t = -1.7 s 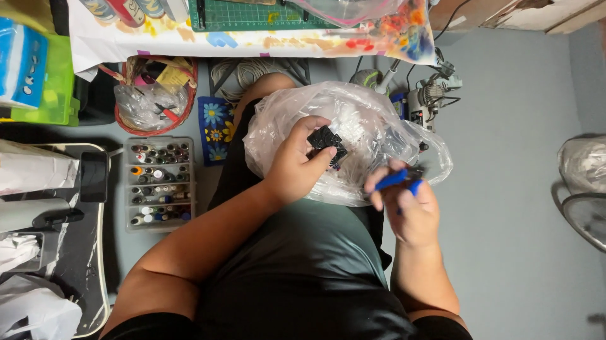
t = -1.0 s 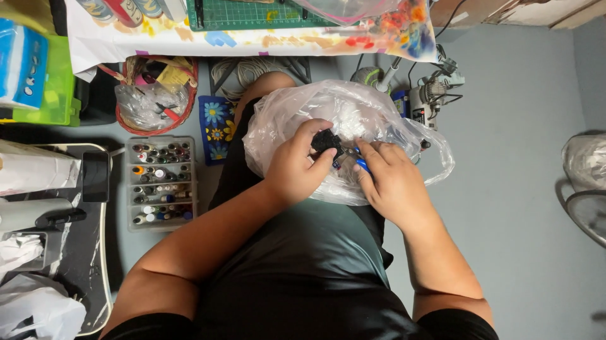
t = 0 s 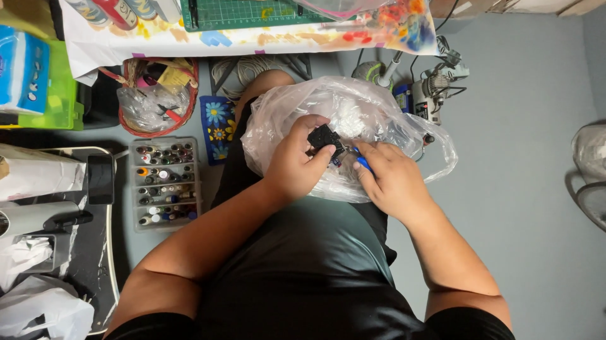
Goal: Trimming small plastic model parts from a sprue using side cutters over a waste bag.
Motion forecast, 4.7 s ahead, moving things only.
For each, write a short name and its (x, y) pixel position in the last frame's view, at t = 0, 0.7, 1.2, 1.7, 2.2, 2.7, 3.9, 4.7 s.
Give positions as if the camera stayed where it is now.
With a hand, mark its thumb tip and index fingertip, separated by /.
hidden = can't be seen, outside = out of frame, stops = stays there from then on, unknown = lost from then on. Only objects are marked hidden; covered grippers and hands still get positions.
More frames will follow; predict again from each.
blue-handled side cutters: (360, 159) (362, 165) (361, 165) (365, 164) (365, 165) (365, 168) (362, 163) (376, 165)
right hand: (356, 164)/(356, 145) (359, 169)/(350, 158) (359, 170)/(359, 154) (359, 168)/(353, 161) (359, 171)/(357, 156) (359, 170)/(355, 157) (359, 167)/(361, 148) (376, 163)/(363, 165)

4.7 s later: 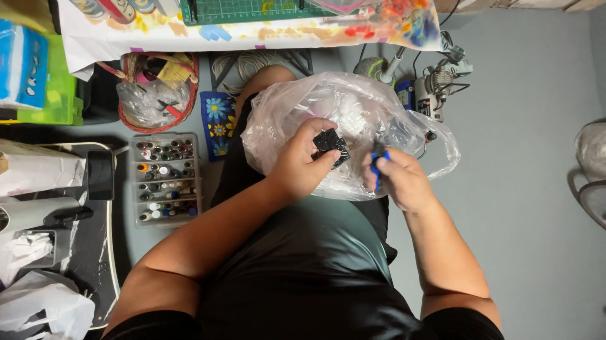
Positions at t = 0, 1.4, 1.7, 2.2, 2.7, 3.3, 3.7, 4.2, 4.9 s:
blue-handled side cutters: (378, 162) (365, 162) (363, 162) (375, 156) (377, 155) (371, 159) (372, 170) (369, 176) (370, 150)
black plastic model part: (330, 145) (332, 144) (332, 145) (336, 151) (337, 156) (336, 158) (336, 158) (339, 160) (327, 141)
left hand: (332, 151)/(332, 125) (335, 152)/(332, 125) (336, 153)/(334, 127) (341, 154)/(340, 129) (342, 156)/(348, 140) (340, 159)/(347, 148) (339, 162)/(346, 143) (339, 162)/(348, 136) (329, 140)/(324, 114)
right hand: (378, 160)/(364, 163) (361, 167)/(360, 153) (361, 165)/(363, 153) (365, 161)/(376, 135) (373, 161)/(379, 141) (392, 157)/(379, 144) (372, 173)/(372, 157) (362, 185)/(360, 172) (367, 154)/(355, 146)

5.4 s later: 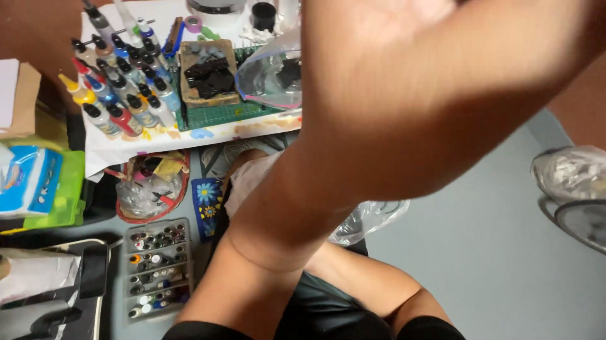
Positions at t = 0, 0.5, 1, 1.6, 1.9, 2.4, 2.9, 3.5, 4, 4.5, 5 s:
blue-handled side cutters: (341, 188) (343, 189) (345, 191) (329, 200) (334, 198) (357, 164) (363, 162) (362, 164) (363, 166) (348, 180) (352, 182)
black plastic model part: (382, 154) outside (450, 90) (313, 145) (313, 148) (323, 159) (327, 161) (327, 164) (329, 165) (316, 168) (317, 170)
left hand: (469, 71)/(465, 2) (522, 97)/(535, 33) (458, 100)/(470, 45) (314, 150)/(314, 127) (309, 150)/(316, 131) (310, 158)/(320, 139) (306, 157)/(314, 141) (312, 159)/(321, 147) (311, 160)/(322, 149) (319, 168)/(321, 153) (322, 168)/(324, 152)
right hand: (333, 186)/(328, 181) (350, 176)/(342, 175) (342, 173)/(332, 178) (327, 201)/(319, 171) (328, 199)/(320, 190) (335, 171)/(346, 160) (339, 168)/(353, 155) (339, 170)/(353, 158) (343, 169)/(351, 159) (338, 180)/(332, 170) (345, 181)/(336, 170)

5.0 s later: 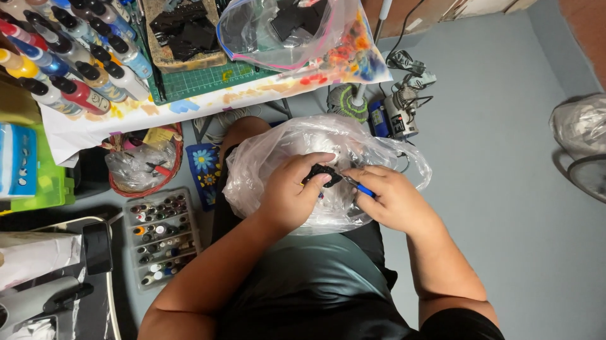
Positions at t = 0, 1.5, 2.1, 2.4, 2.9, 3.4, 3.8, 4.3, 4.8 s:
blue-handled side cutters: (361, 187) (348, 188) (356, 193) (350, 193) (351, 194) (358, 189) (349, 190) (342, 187) (336, 191)
black plastic model part: (323, 175) (217, 83) (185, 1) hidden hidden hidden hidden hidden hidden
black plastic model part: hidden hidden hidden hidden hidden (284, 110) (317, 172) (319, 165) (311, 162)
left hand: (328, 173)/(331, 154) (204, 86)/(209, 59) (165, 2)/outside (264, 39)/(281, 25) (269, 39)/(278, 33) (281, 125)/(281, 113) (314, 183)/(309, 170) (312, 171)/(310, 169) (310, 170)/(303, 171)
right hand: (353, 186)/(343, 173) (347, 195)/(342, 175) (359, 200)/(339, 181) (346, 199)/(335, 194) (353, 197)/(339, 185) (364, 188)/(346, 176) (349, 198)/(338, 180) (342, 194)/(334, 175) (340, 197)/(330, 180)

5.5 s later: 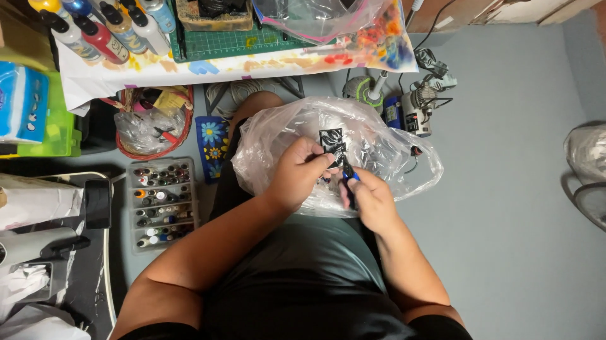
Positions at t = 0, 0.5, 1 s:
right hand: (349, 180)/(335, 178) (350, 179)/(345, 163) (348, 180)/(350, 163)

